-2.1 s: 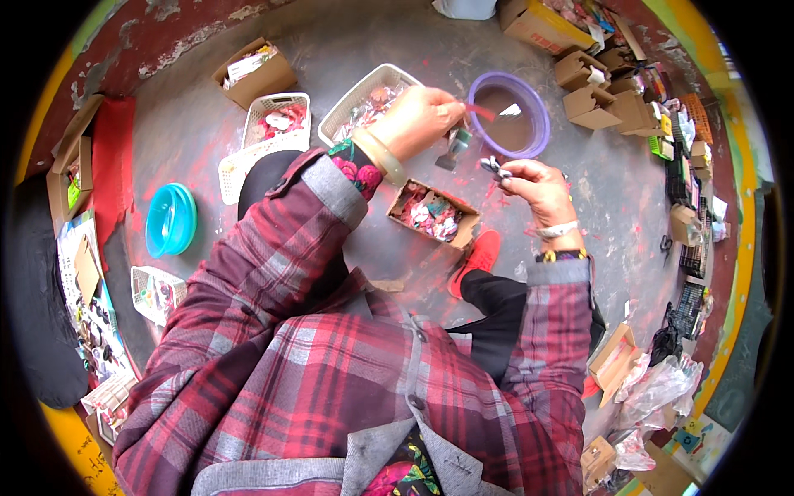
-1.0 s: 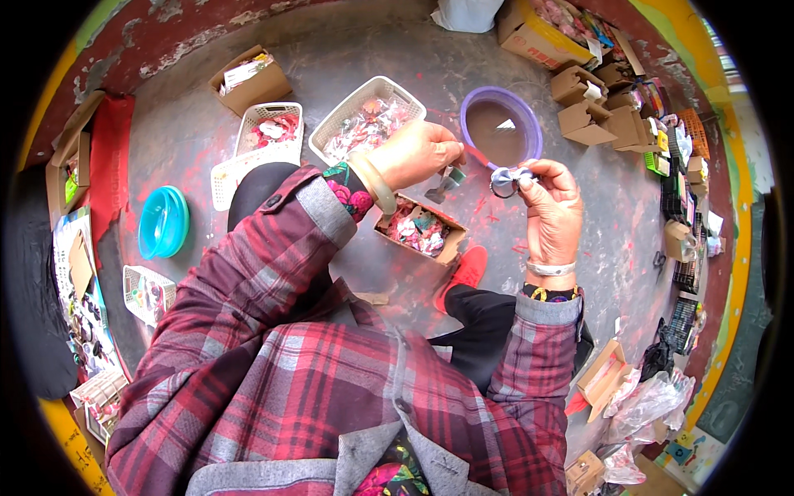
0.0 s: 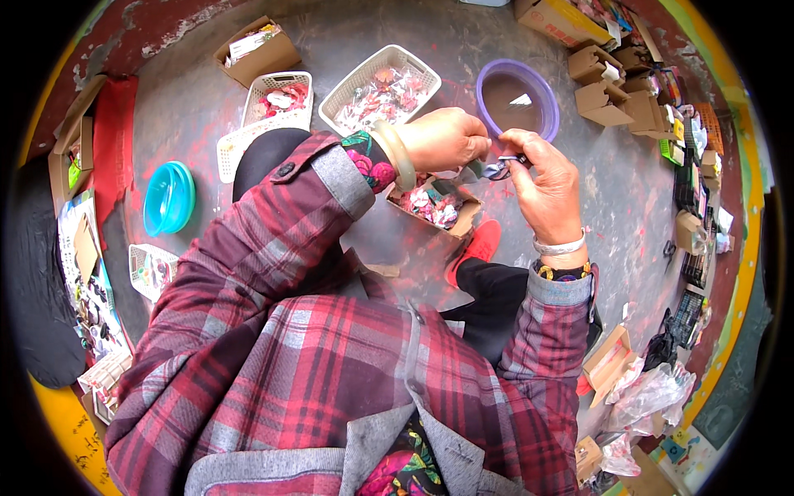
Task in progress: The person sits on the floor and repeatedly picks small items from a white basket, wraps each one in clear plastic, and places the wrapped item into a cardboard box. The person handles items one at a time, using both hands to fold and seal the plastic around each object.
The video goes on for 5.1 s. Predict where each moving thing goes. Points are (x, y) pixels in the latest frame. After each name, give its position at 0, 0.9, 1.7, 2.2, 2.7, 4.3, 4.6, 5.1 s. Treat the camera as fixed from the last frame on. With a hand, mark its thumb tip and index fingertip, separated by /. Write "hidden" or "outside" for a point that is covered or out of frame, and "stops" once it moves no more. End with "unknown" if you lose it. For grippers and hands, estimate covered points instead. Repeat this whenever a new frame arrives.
clear plastic bag with green bow: (473, 169) (482, 169) (476, 169) (478, 172) (468, 170) (476, 153) (473, 163) (469, 167)
navy and white bow hair tie: (501, 167) (493, 165) (494, 161) (493, 170) (488, 172) (487, 163) (484, 174) (475, 179)
left hand: (488, 146)/(481, 152) (493, 150)/(486, 150) (492, 145)/(484, 148) (496, 147)/(491, 148) (493, 142)/(488, 154) (489, 119)/(495, 133) (495, 130)/(500, 147) (496, 135)/(498, 149)
right hand: (516, 161)/(510, 137) (510, 160)/(498, 132) (513, 155)/(502, 127) (506, 163)/(501, 137) (508, 173)/(502, 158) (525, 158)/(517, 131) (517, 166)/(512, 153) (512, 171)/(504, 161)

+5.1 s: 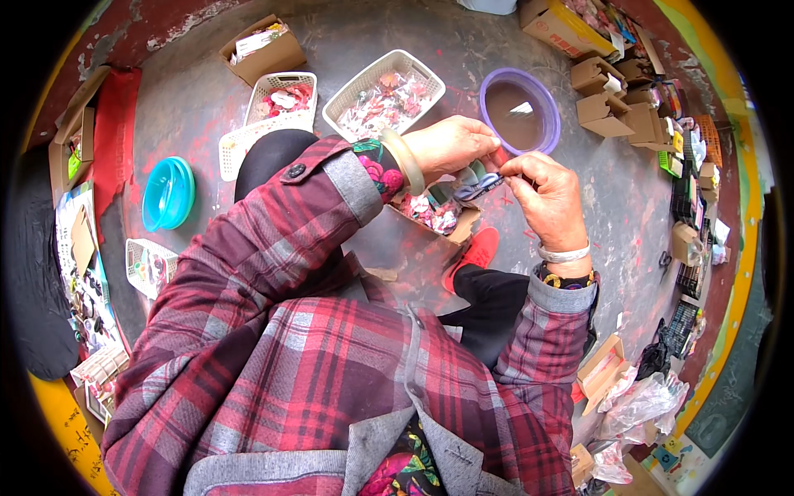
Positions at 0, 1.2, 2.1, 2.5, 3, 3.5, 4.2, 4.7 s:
clear plastic bag with green bow: (473, 175) (480, 168) (505, 158) (509, 147) stops
navy and white bow hair tie: (479, 187) (478, 182) (506, 168) (511, 168) stops
left hand: (501, 144)/(502, 158) (498, 131)/(505, 144) (512, 136)/(513, 138) (508, 161)/(505, 155) (505, 169)/(511, 155) (502, 171)/(509, 159) (504, 166)/(506, 151) (507, 157)/(506, 147)
right hand: (515, 180)/(508, 171) (523, 179)/(501, 162) (529, 143)/(527, 138) (530, 141)/(526, 137) (524, 144)/(521, 139) (527, 140)/(519, 137) (524, 145)/(515, 137) (519, 158)/(530, 127)

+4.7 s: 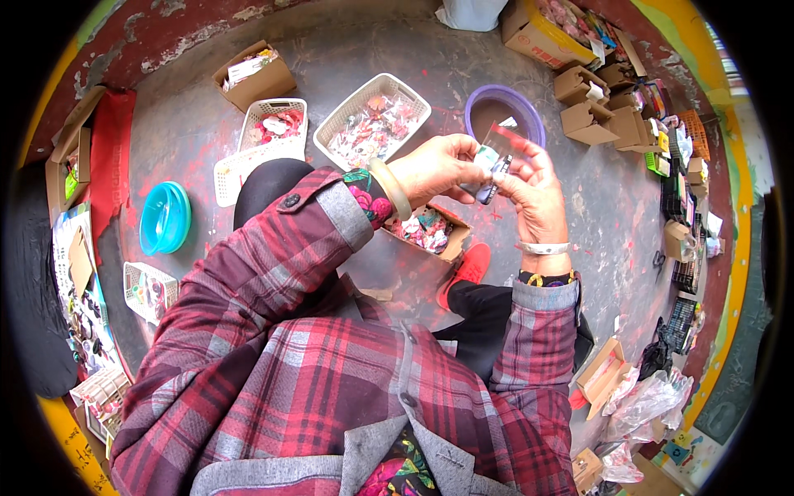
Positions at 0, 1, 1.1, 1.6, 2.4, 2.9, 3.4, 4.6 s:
clear plastic bag with green bow: (489, 164) (474, 178) (476, 178) (480, 195) (482, 189) (483, 198) (482, 191) (473, 172)
navy and white bow hair tie: (494, 181) (481, 187) (484, 185) (481, 199) (483, 197) (483, 200) (483, 192) (482, 177)
left hand: (490, 176)/(489, 166) (485, 155)/(491, 159) (485, 155)/(492, 161) (488, 174)/(494, 172) (487, 172)/(494, 174) (490, 178)/(492, 173) (485, 179)/(489, 174) (477, 149)/(485, 153)
right hand: (501, 176)/(511, 145) (500, 175)/(502, 164) (504, 169)/(506, 157) (498, 170)/(500, 163) (522, 172)/(521, 169) (501, 174)/(504, 166) (512, 171)/(512, 169) (490, 207)/(482, 199)

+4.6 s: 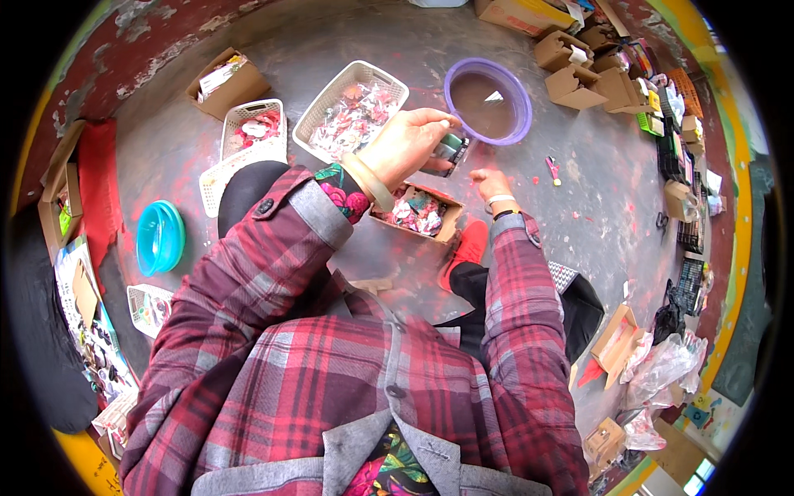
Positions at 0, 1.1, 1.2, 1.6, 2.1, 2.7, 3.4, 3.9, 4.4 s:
clear plastic bag with green bow: (449, 148) (449, 144) (450, 143) (455, 154) (460, 161) (465, 167) stops
navy and white bow hair tie: (459, 151) (460, 149) (460, 148) (466, 157) (472, 165) (476, 170) stops
left hand: (449, 123)/(460, 126) (445, 122)/(458, 126) (447, 124)/(460, 127) (453, 122)/(465, 127) (458, 129)/(472, 136) (464, 133)/(469, 141) (458, 132)/(474, 128) (462, 129)/(473, 129) (467, 134)/(476, 122)
right hand: (480, 182)/(471, 174) (478, 210)/(480, 210) (486, 212)/(489, 208) (491, 153)/(488, 138) (486, 146)/(483, 140) (493, 145)/(487, 138) (501, 148)/(494, 133) (505, 152)/(491, 143) (493, 145)/(489, 135)

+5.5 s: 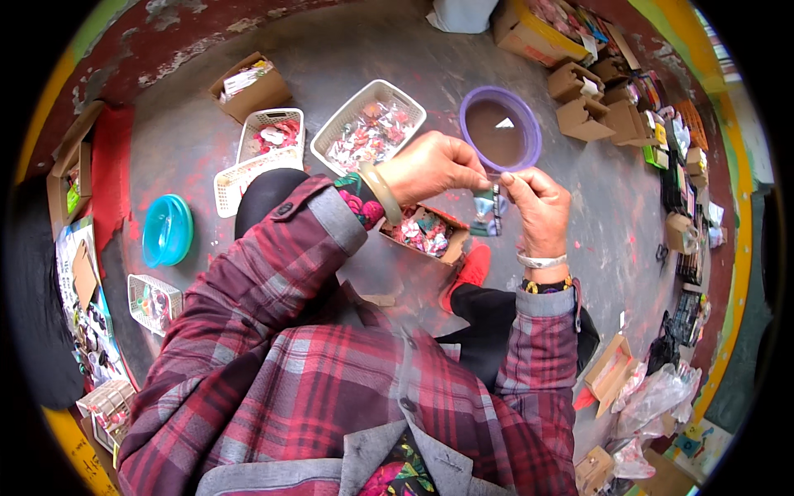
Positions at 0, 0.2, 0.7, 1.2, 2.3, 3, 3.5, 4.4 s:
clear plastic bag with green bow: (489, 211) (502, 195) (480, 179) hidden hidden (221, 276) (221, 276) hidden
navy and white bow hair tie: (498, 212) (512, 198) (488, 179) hidden hidden hidden hidden hidden
left hand: (486, 181)/(483, 182) (473, 164)/(469, 163) (465, 149)/(461, 141) (339, 135)/(336, 140) (239, 214)/(244, 216) (271, 186)/(266, 179) (266, 181)/(266, 180) (263, 156)/(268, 155)
right hand: (507, 176)/(507, 183) (524, 171)/(522, 177) (505, 151)/(501, 152) (497, 169)/(490, 176) (486, 172)/(480, 179) (464, 176)/(460, 184) (455, 182)/(453, 189) (447, 188)/(445, 195)

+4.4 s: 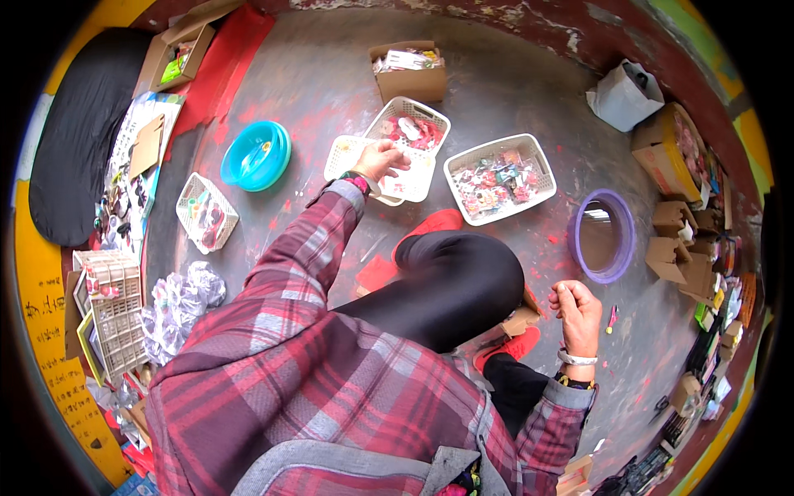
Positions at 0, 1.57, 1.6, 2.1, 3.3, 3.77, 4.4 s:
empty clear plastic bag with red strip: hidden (620, 307) (619, 310) (608, 328) (584, 323) (581, 320) hidden
left hand: (401, 150)/(406, 150) (620, 282)/(614, 294) (621, 284)/(614, 296) (618, 293)/(605, 299) (584, 312)/(588, 314) (586, 310)/(588, 309) (582, 294)/(587, 290)
right hand: (562, 286)/(556, 289) (639, 325)/(635, 309) (638, 326)/(640, 308) (620, 321)/(617, 316) (587, 319)/(592, 316) (583, 318)/(588, 320) (588, 308)/(593, 307)

